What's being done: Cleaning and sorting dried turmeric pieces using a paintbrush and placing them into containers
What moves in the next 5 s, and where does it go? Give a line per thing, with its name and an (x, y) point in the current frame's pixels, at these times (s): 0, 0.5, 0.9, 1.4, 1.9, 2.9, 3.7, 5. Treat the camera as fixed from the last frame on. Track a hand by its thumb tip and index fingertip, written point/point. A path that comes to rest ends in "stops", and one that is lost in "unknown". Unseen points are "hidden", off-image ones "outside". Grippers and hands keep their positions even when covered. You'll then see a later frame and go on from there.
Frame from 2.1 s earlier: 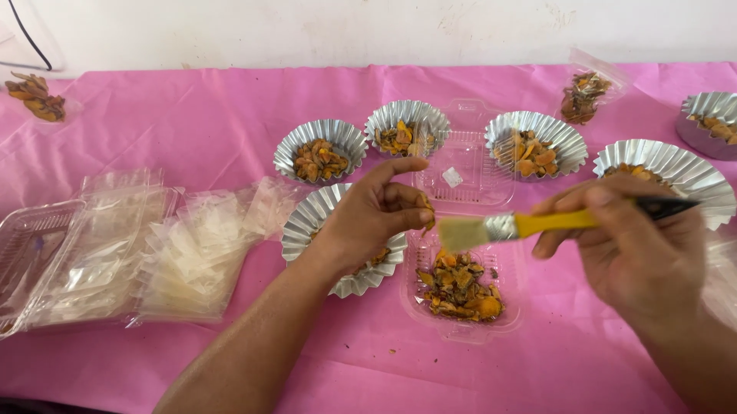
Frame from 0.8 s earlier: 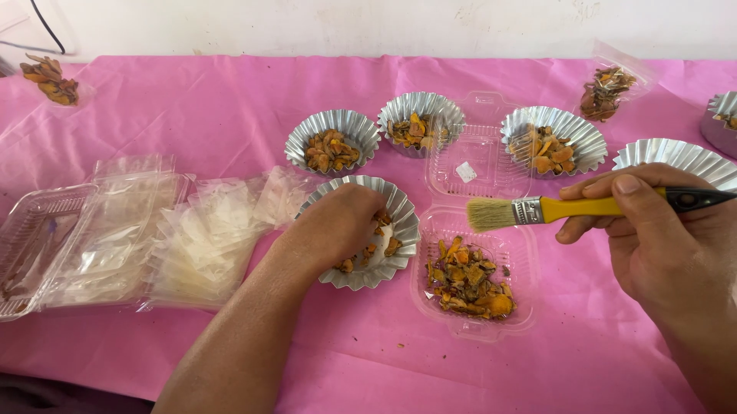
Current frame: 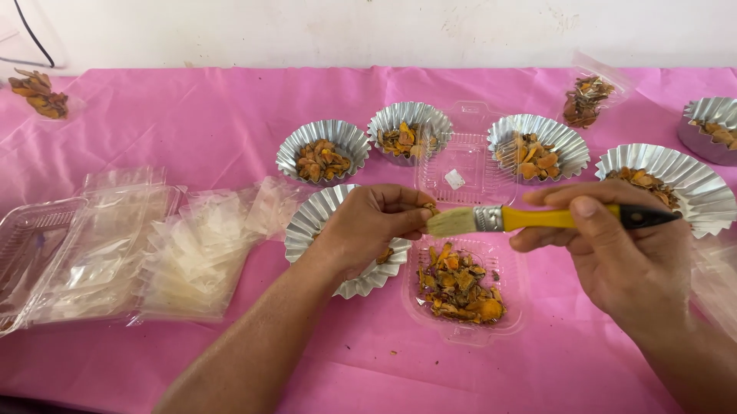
yellow-handled paintbrush: (550, 219) (556, 237) (567, 238) (581, 217) (563, 240) (579, 217) (575, 226) (556, 242)
left hand: (430, 215)/(435, 209) (428, 213)/(433, 204) (432, 220)/(439, 209) (426, 212)/(437, 200) (425, 223)/(435, 222) (336, 227)/(349, 234) (328, 216)/(358, 205) (378, 216)/(384, 192)
right hand: (581, 205)/(548, 199) (584, 220)/(552, 217) (596, 221)/(565, 219) (625, 206)/(593, 208) (588, 230)/(552, 232) (591, 191)/(569, 203) (582, 199)/(559, 214) (562, 224)/(541, 223)

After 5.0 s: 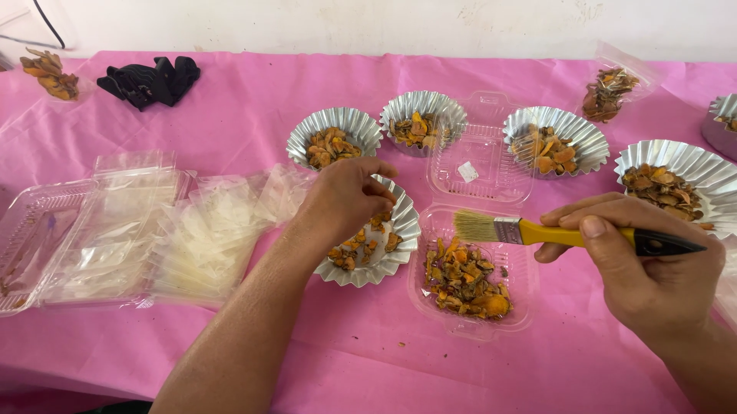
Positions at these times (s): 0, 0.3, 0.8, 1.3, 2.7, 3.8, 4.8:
yellow-handled paintbrush: (576, 237) (569, 242) (546, 256) (598, 228) (540, 265) (517, 230) (539, 225)
small dried turmeric piece: (388, 207) (427, 212) (438, 217) hidden hidden hidden hidden
broad orange turmeric slice: hidden hidden hidden hidden (426, 198) (490, 246) (514, 260)
left hand: (389, 206)/(396, 182) (423, 211)/(428, 173) (434, 215)/(432, 149) (429, 232)/(457, 208) (423, 205)/(422, 219) (483, 254)/(491, 255) (496, 263)/(513, 263)
right hand: (584, 219)/(560, 218) (592, 239)/(568, 228) (554, 245)/(526, 241) (604, 206)/(580, 215) (542, 254)/(516, 252) (500, 254)/(497, 247) (523, 261)/(529, 258)

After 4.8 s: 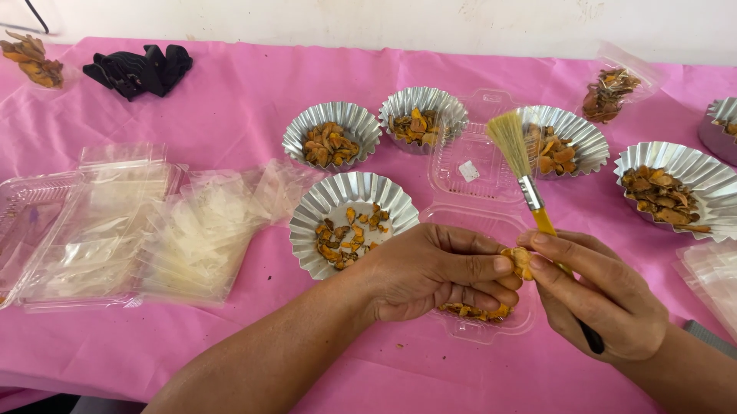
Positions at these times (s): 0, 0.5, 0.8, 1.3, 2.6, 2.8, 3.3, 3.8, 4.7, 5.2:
yellow-handled paintbrush: (546, 228) (570, 226) (552, 276) (580, 268) (616, 253) (618, 255) (608, 257) (594, 261) (621, 213) (617, 211)
broad orange turmeric slice: (519, 262) (472, 215) (440, 179) (444, 187) (454, 203) (454, 207) (457, 211) (456, 217) (454, 201) (482, 276)
left hand: (501, 266)/(517, 266) (473, 218)/(478, 220) (438, 179)/(446, 183) (445, 187)/(451, 190) (451, 208)/(462, 195) (450, 211)/(460, 196) (451, 212)/(463, 204) (449, 219)/(464, 208) (443, 206)/(454, 197) (472, 261)/(478, 262)
right hand: (528, 264)/(535, 261) (563, 273)/(553, 257) (566, 290)/(535, 272) (601, 291)/(562, 266) (656, 268)/(605, 259) (667, 280)/(615, 270) (665, 288)/(620, 268) (610, 258)/(575, 257) (698, 229)/(653, 211) (656, 205)/(629, 201)

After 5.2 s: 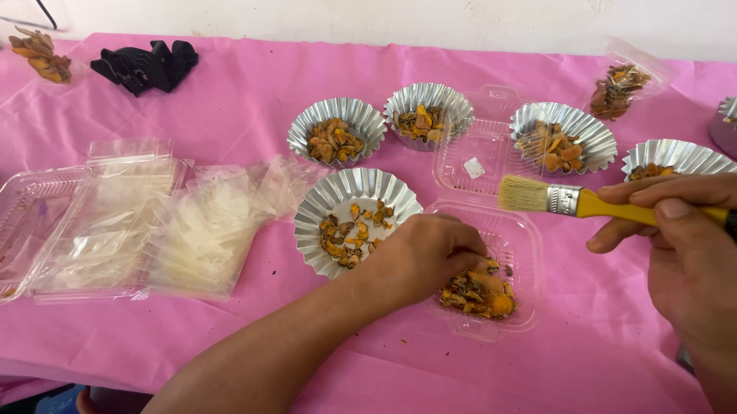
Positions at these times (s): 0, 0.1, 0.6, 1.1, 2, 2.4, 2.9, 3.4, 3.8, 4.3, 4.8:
yellow-handled paintbrush: (624, 209) (620, 210) (611, 213) (606, 216) (604, 228) (558, 250) (530, 268) (564, 271) (633, 185) (601, 223) (623, 199)
thin brown turmeric piece: hidden hidden hidden hidden (377, 198) (425, 205) (436, 198) (449, 190) (465, 196) (477, 215) hidden
left hand: (476, 259)/(481, 260) (473, 249)/(456, 247) (345, 181)/(331, 187) (338, 214)/(348, 218) (356, 196)/(373, 208) (416, 205)/(419, 216) (442, 199)/(450, 203) (441, 192)/(450, 191) (447, 191)/(457, 193) (462, 207)/(470, 211) (460, 237)/(446, 228)
right hand: (664, 203)/(637, 200) (656, 205)/(631, 199) (647, 212)/(620, 204) (639, 211)/(613, 204) (627, 228)/(603, 219) (563, 276)/(547, 251) (540, 291)/(521, 274) (562, 279)/(539, 266) (707, 188)/(672, 176) (636, 205)/(609, 208) (667, 186)/(646, 186)

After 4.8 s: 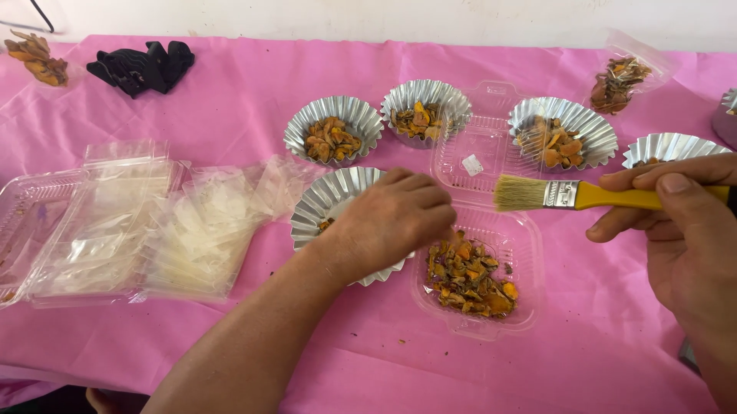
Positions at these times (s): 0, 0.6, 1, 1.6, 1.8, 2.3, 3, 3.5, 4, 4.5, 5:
yellow-handled paintbrush: (622, 197) (606, 206) (601, 209) (558, 253) (526, 274) (551, 268) (539, 262) (543, 241) (569, 275) (619, 219) (607, 216)
small orange turmeric slice: hidden hidden hidden (403, 212) (412, 209) (438, 199) (513, 268) (516, 263) (495, 237) (476, 215) hidden
left hand: (457, 237)/(442, 227) (296, 178)/(300, 174) (338, 203)/(347, 215) (398, 206)/(392, 229) (421, 210)/(418, 238) (438, 189)/(437, 206) (515, 275)/(510, 270) (505, 266)/(517, 255) (462, 199)/(466, 205) (467, 216)/(474, 221) (348, 194)/(390, 175)
right hand: (667, 182)/(645, 182) (643, 192)/(619, 192) (636, 194)/(613, 194) (571, 273)/(544, 258) (537, 291)/(515, 280) (550, 269)/(529, 266) (523, 272)/(514, 266) (532, 278)/(528, 272) (589, 343)/(580, 298) (681, 284)/(655, 253) (616, 240)/(613, 228)

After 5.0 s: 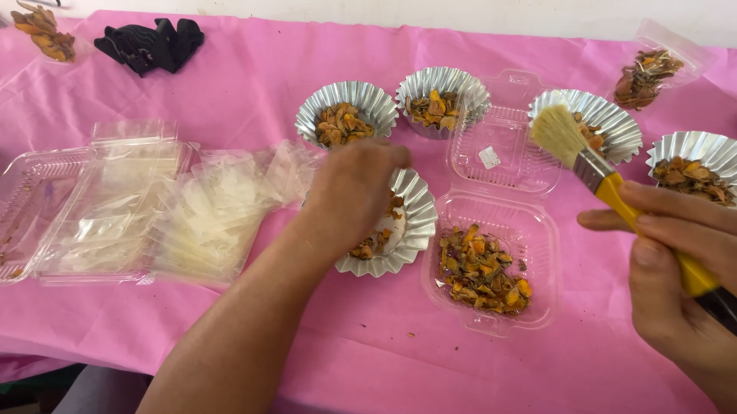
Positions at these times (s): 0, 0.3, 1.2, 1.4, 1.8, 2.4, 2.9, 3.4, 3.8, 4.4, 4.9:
yellow-handled paintbrush: (637, 216) (632, 219) (555, 268) (554, 282) (568, 263) (572, 224) (568, 227) (605, 278) (603, 265) (599, 266) (554, 271)
narrow dried turmeric piece: hidden hidden (439, 191) (449, 186) (461, 185) (533, 250) (508, 224) (470, 182) hidden hidden hidden
left hand: (360, 183)/(404, 166) (380, 208)/(371, 204) (428, 181)/(433, 201) (443, 181)/(450, 193) (456, 184)/(462, 186) (519, 240)/(510, 244) (490, 230)/(500, 234) (460, 183)/(460, 196) (369, 209)/(380, 216) (353, 200)/(364, 203) (443, 197)/(446, 204)
right hand: (646, 242)/(643, 230) (629, 237)/(627, 222) (566, 302)/(550, 282) (554, 294)/(528, 286) (561, 271)/(546, 254) (543, 250)/(541, 241) (550, 251)/(551, 235) (604, 284)/(583, 263) (599, 263)/(588, 250) (594, 270)/(582, 256) (571, 307)/(544, 272)

